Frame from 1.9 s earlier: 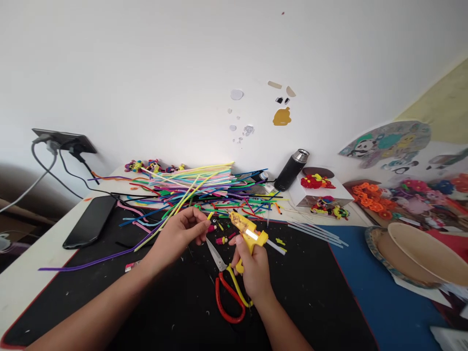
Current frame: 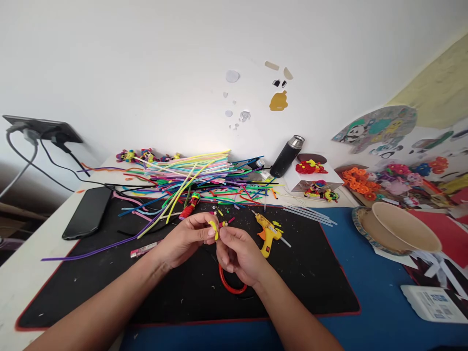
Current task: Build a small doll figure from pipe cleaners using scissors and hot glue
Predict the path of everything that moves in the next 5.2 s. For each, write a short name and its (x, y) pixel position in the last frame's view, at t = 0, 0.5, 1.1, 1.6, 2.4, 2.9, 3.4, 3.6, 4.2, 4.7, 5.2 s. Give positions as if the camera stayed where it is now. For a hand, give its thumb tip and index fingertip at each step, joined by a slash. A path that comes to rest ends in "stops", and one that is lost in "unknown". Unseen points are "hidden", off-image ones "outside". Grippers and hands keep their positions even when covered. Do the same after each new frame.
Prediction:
short yellow pipe cleaner piece: (214, 229) (213, 226) (213, 219) (222, 215) (225, 215) (218, 222) (218, 222) (218, 222) (218, 223) (216, 226) (215, 227)
magenta pipe cleaner doll body: (212, 213) (212, 213) (212, 213) (212, 213) (212, 215) (219, 214) (217, 216) (217, 217) (216, 220) (212, 228) (212, 229)
left hand: (220, 231)/(216, 233) (216, 229)/(214, 232) (220, 224)/(215, 230) (212, 225)/(217, 226) (212, 215)/(211, 217) (222, 218)/(223, 216) (221, 220)/(222, 219) (220, 220)/(221, 219) (218, 221)/(222, 223) (221, 219)/(217, 229) (221, 221)/(216, 229)
right hand: (220, 227)/(216, 245) (215, 230)/(214, 244) (217, 225)/(216, 238) (223, 219)/(222, 229) (224, 219)/(225, 229) (218, 229)/(219, 238) (219, 229)/(219, 239) (219, 230)/(220, 239) (218, 231)/(219, 240) (216, 234)/(216, 240) (215, 235)/(215, 242)

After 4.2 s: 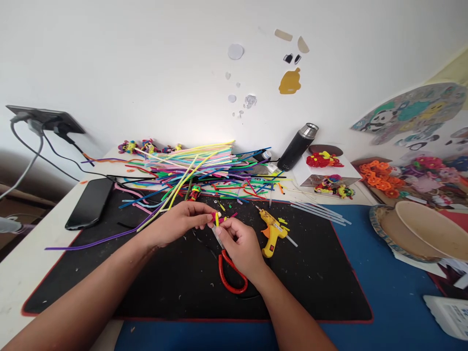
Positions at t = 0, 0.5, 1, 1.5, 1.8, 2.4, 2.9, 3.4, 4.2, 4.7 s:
short yellow pipe cleaner piece: (217, 219) (215, 222) (214, 224) (214, 224) (213, 224) (212, 225) (216, 221) (215, 223) (214, 225) (212, 228)
magenta pipe cleaner doll body: (215, 216) (210, 224) (211, 226) (209, 224) (207, 224) (206, 223) (211, 225) (209, 226) (208, 228) (207, 231)
left hand: (217, 218)/(222, 219) (219, 216)/(216, 226) (220, 218)/(215, 226) (217, 218)/(215, 223) (216, 220)/(213, 223) (216, 218)/(214, 219) (219, 218)/(217, 220) (218, 220)/(215, 222) (217, 221)/(218, 216) (216, 223)/(218, 217)

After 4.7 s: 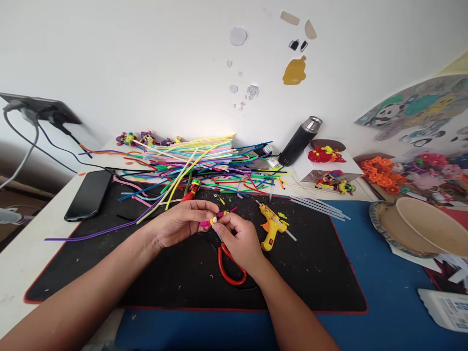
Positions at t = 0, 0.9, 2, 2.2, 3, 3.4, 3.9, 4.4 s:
short yellow pipe cleaner piece: (212, 221) (213, 223) (221, 213) (221, 212) (219, 211) (218, 213) (218, 215) (216, 216)
magenta pipe cleaner doll body: (207, 224) (208, 225) (218, 216) (218, 215) (216, 215) (214, 218) (213, 220) (210, 220)

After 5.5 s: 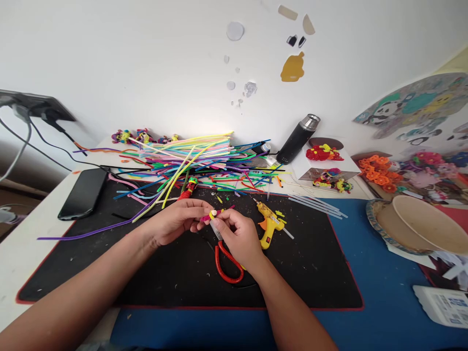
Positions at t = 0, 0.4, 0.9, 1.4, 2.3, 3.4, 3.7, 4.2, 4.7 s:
right hand: (214, 219)/(213, 226) (213, 220)/(211, 225) (213, 221)/(210, 216) (213, 221)/(211, 220) (214, 218)/(213, 219) (216, 217)/(216, 223) stops

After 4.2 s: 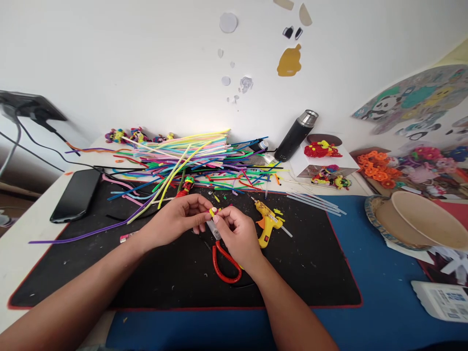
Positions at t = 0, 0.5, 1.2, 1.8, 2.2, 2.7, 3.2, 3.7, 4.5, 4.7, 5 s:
left hand: (216, 215)/(213, 212) (217, 215)/(215, 215) (217, 215)/(214, 221) (216, 215)/(212, 222) (217, 214)/(213, 222) (216, 215)/(214, 222) (217, 214)/(215, 221) (217, 210)/(214, 209) (216, 217)/(214, 217) stops
right hand: (214, 216)/(216, 225) (214, 216)/(216, 225) (213, 216)/(214, 224) (213, 218)/(213, 226) (213, 218)/(214, 227) (213, 217)/(215, 227) (215, 216)/(216, 225) (216, 212)/(214, 217) (216, 213)/(214, 215) stops

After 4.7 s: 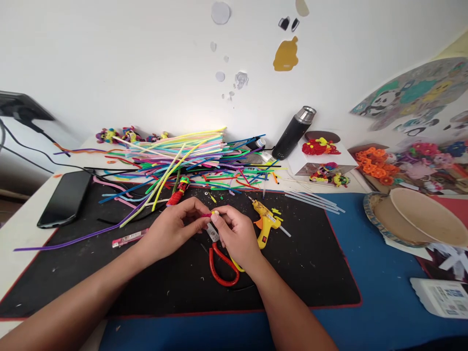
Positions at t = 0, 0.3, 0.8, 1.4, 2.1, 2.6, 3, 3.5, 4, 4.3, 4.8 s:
left hand: (213, 218)/(210, 218) (213, 216)/(208, 217) (212, 214)/(205, 210) (212, 216)/(207, 213) (210, 212)/(208, 207) (209, 214)/(206, 217) (208, 213)/(205, 219) (206, 213)/(205, 218) stops

